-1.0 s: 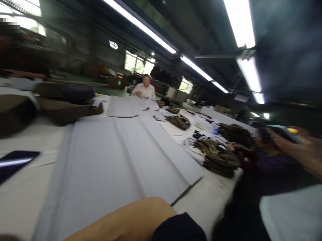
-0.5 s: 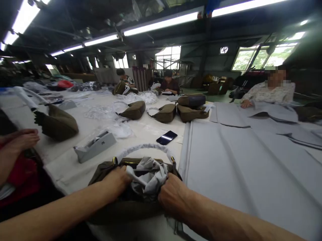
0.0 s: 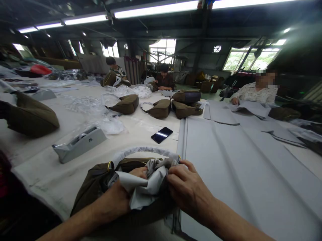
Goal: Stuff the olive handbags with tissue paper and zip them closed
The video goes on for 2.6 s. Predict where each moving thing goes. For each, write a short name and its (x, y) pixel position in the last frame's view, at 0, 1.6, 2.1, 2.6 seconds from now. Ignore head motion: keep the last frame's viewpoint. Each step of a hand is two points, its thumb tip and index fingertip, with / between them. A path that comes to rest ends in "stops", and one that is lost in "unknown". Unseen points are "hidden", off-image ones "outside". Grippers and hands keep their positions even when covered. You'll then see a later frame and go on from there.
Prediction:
olive handbag with wrapped handle: (126, 199) (126, 201) (128, 205) (135, 201)
crumpled tissue paper wad: (147, 182) (145, 193) (152, 179) (145, 190)
right hand: (172, 185)/(169, 188) (169, 169)/(168, 170) (166, 182)/(173, 184) (173, 211)/(171, 189)

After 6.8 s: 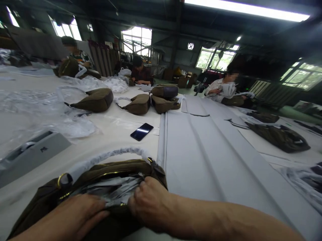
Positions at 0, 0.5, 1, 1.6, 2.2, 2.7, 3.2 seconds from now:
olive handbag with wrapped handle: (96, 201) (99, 202) (102, 205) stops
large white tissue paper sheet: (219, 164) (219, 164) (227, 168) (226, 166) stops
right hand: (135, 213)/(138, 210) (178, 205)/(177, 192) (191, 191)/(191, 195) (195, 191)/(192, 194) (184, 177)/(183, 179) unknown

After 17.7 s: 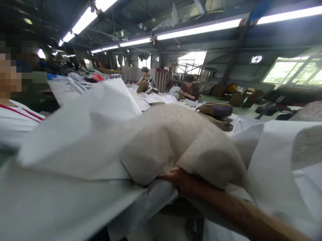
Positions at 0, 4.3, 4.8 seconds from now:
olive handbag with wrapped handle: (169, 224) (185, 222) (169, 218)
large white tissue paper sheet: (156, 157) (216, 161) (216, 162)
right hand: (164, 188)/(159, 180) (155, 172)/(151, 166) (147, 172)/(145, 172)

